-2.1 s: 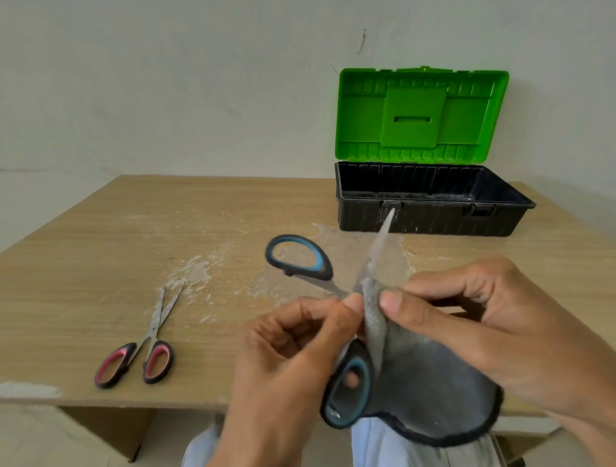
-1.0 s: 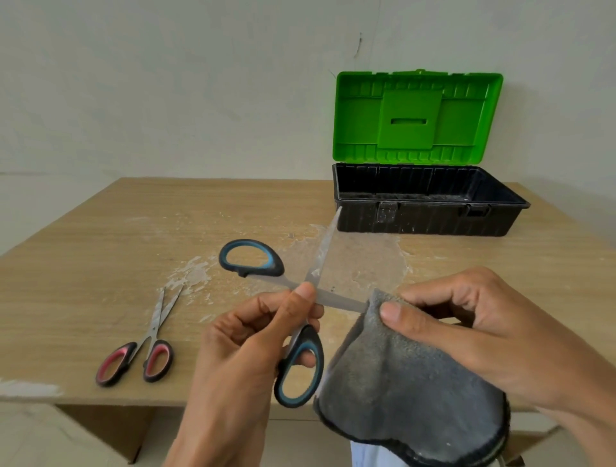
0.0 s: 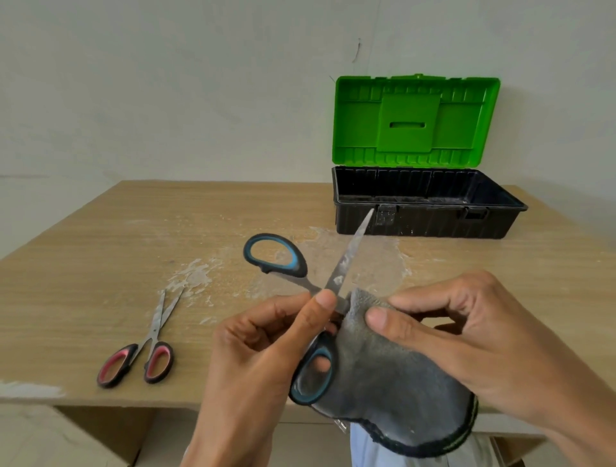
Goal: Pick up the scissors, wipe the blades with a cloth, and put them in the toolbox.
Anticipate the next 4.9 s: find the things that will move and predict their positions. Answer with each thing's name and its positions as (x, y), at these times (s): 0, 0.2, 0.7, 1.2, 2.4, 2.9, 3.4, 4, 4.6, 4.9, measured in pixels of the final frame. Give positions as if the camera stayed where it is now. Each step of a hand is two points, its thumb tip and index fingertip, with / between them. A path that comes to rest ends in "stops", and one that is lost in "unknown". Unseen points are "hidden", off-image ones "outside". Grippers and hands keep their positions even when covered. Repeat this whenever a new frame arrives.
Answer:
blue and black handled scissors: (325, 296) (315, 293) (324, 302) (331, 314) (327, 319) (323, 320) (266, 301) (280, 301) (304, 307) (294, 309)
gray cloth with black trim: (395, 380) (392, 387) (387, 401) (387, 412) (382, 407) (386, 401) (402, 397) (397, 394) (378, 389) (364, 414)
left hand: (340, 303)/(343, 305) (327, 299)/(334, 298) (336, 310)/(342, 313) (348, 326)/(347, 324) (344, 328)/(347, 329) (337, 325)/(339, 331) (272, 299)/(290, 309) (290, 301)/(302, 305) (318, 314)/(323, 316) (305, 318)/(313, 315)
right hand: (372, 319)/(354, 325) (377, 307)/(363, 337) (367, 327)/(356, 350) (355, 331)/(340, 346) (354, 340)/(347, 349) (362, 339)/(360, 352) (420, 342)/(394, 338) (410, 333)/(380, 324) (374, 320)/(346, 327) (353, 342)/(344, 374)

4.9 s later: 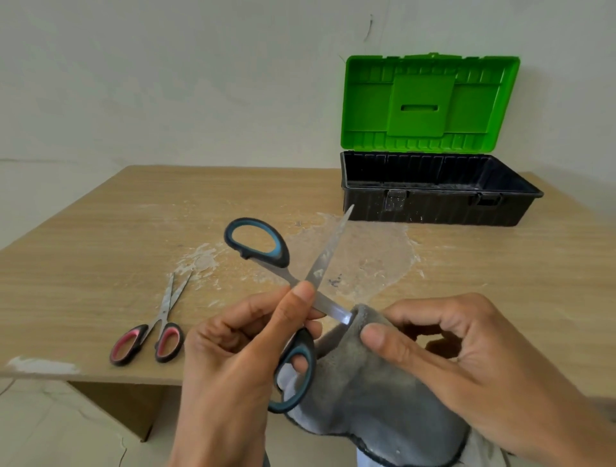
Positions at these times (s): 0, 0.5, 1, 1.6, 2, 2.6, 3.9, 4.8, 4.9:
blue and black handled scissors: (305, 290) (279, 299) (335, 329) (347, 337) (336, 334) (355, 350) (341, 343) (338, 352) (347, 350)
gray cloth with black trim: (375, 395) (411, 350) (429, 351) (414, 391) (419, 379) (427, 423) (412, 390) (423, 411) (409, 402)
left hand: (317, 298)/(324, 297) (286, 308)/(294, 309) (350, 335)/(349, 338) (364, 347)/(359, 345) (352, 348)/(352, 344) (369, 366)/(370, 358) (344, 350)/(353, 349) (351, 354)/(351, 354) (358, 352)/(354, 352)
right hand: (365, 323)/(355, 356) (474, 287)/(425, 276) (438, 284)/(401, 284) (395, 335)/(355, 321) (422, 325)/(386, 334) (385, 346)/(369, 365) (388, 323)/(380, 343) (392, 341)/(383, 358) (383, 335)/(380, 359)

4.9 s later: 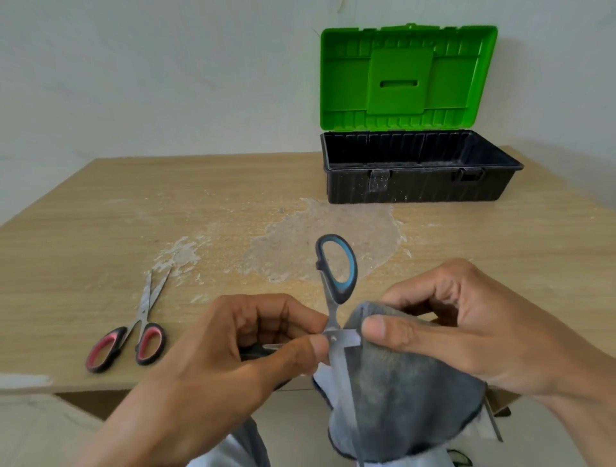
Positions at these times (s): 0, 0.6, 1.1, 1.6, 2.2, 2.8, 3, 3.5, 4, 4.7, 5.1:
blue and black handled scissors: (333, 338) (335, 345) (331, 342) (315, 324) (295, 302) (283, 304) (291, 305) (282, 305) (303, 314) (311, 320) (305, 318)
gray cloth with black trim: (399, 385) (392, 396) (392, 386) (396, 371) (414, 344) (425, 349) (410, 351) (436, 359) (421, 383) (429, 341) (387, 374)
left hand: (344, 339)/(340, 339) (339, 346)/(341, 348) (342, 345)/(338, 351) (308, 335)/(313, 328) (293, 312)/(299, 301) (275, 323)/(282, 313) (282, 321)/(288, 307) (272, 327)/(279, 315) (297, 326)/(302, 315) (316, 327)/(313, 330) (306, 322)/(310, 325)
right hand: (370, 319)/(368, 343) (356, 331)/(370, 365) (359, 321)/(383, 365) (369, 306)/(378, 339) (382, 257)/(377, 289) (437, 283)/(403, 293) (412, 282)/(386, 289) (451, 281)/(411, 287) (408, 289)/(385, 306) (404, 280)/(402, 304) (379, 299)/(348, 318)

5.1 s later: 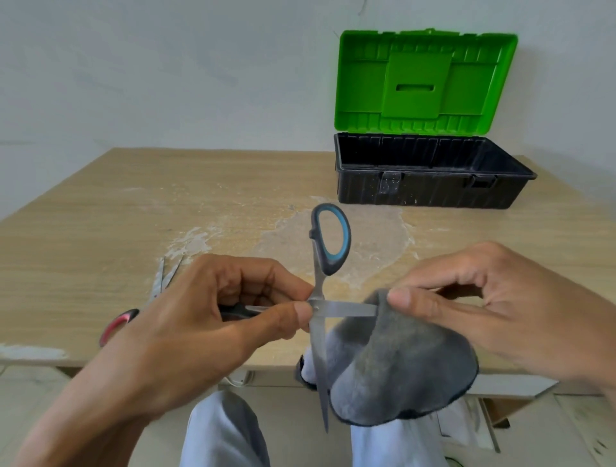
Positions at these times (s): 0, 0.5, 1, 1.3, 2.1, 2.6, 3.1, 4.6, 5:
blue and black handled scissors: (318, 306) (334, 300) (313, 288) (313, 291) (322, 278) (319, 267) (298, 255) (313, 263) (319, 271)
gray cloth with black trim: (395, 364) (396, 356) (413, 359) (422, 363) (422, 345) (409, 348) (398, 342) (440, 327) (381, 370)
left hand: (319, 310)/(322, 313) (336, 303)/(339, 304) (311, 297)/(317, 295) (310, 295)/(317, 291) (331, 292)/(336, 282) (301, 265)/(321, 260) (316, 274)/(301, 254) (329, 282)/(320, 266) (330, 292)/(318, 283)
right hand: (391, 292)/(358, 310) (377, 293)/(354, 310) (412, 288)/(391, 305) (410, 277)/(391, 292) (423, 274)/(400, 276) (416, 284)/(392, 282) (403, 283)/(379, 274) (424, 255)/(391, 254) (356, 297)/(390, 341)

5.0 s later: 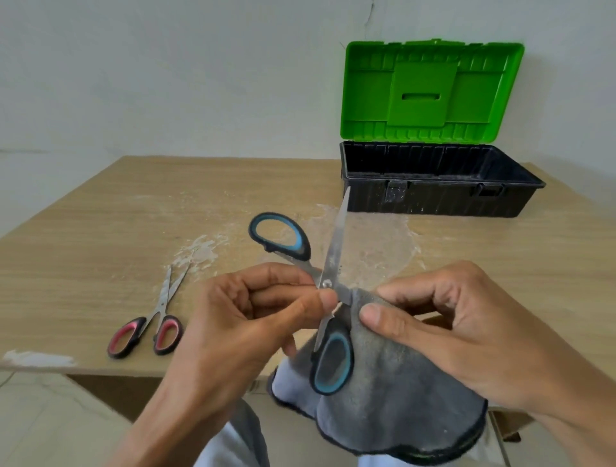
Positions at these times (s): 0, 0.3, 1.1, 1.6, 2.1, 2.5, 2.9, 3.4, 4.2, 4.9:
blue and black handled scissors: (327, 284) (333, 294) (303, 285) (320, 299) (322, 298) (311, 295) (332, 301) (333, 303) (314, 299) (328, 300)
gray cloth with black trim: (390, 385) (406, 385) (417, 373) (412, 366) (390, 375) (397, 376) (387, 367) (382, 368) (395, 381) (416, 385)
left hand: (338, 305)/(326, 295) (343, 305)/(339, 311) (307, 292)/(311, 306) (326, 311)/(330, 314) (330, 309)/(333, 315) (316, 306)/(323, 317) (339, 308)/(341, 316) (343, 315)/(342, 321) (325, 303)/(325, 316) (345, 333)/(332, 325)
right hand: (364, 310)/(399, 356) (371, 305)/(395, 351) (399, 309)/(384, 322) (398, 294)/(378, 311) (377, 307)/(368, 331) (387, 306)/(381, 332) (369, 299)/(351, 309) (370, 302)/(343, 315) (367, 316)/(349, 332) (370, 304)/(365, 325)

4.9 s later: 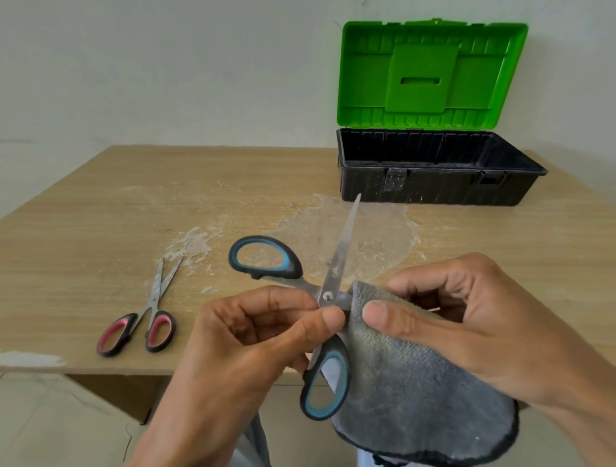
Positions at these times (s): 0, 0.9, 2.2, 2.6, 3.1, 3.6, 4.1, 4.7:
blue and black handled scissors: (327, 296) (285, 285) (316, 294) (312, 294) (295, 291) (319, 326) (338, 341) (341, 335)
gray cloth with black trim: (424, 385) (460, 350) (417, 379) (429, 383) (451, 336) (468, 313) (465, 339) (401, 391)
left hand: (346, 331)/(332, 321) (299, 328)/(289, 311) (338, 322)/(320, 319) (322, 318)/(322, 310) (300, 328)/(308, 296) (339, 331)/(333, 320) (357, 349)/(365, 336) (354, 348)/(358, 335)
right hand: (374, 300)/(367, 321) (455, 291)/(428, 294) (384, 298)/(371, 314) (410, 318)/(398, 333) (485, 275)/(464, 269) (492, 243)/(475, 221) (441, 258)/(415, 271) (360, 338)/(342, 342)

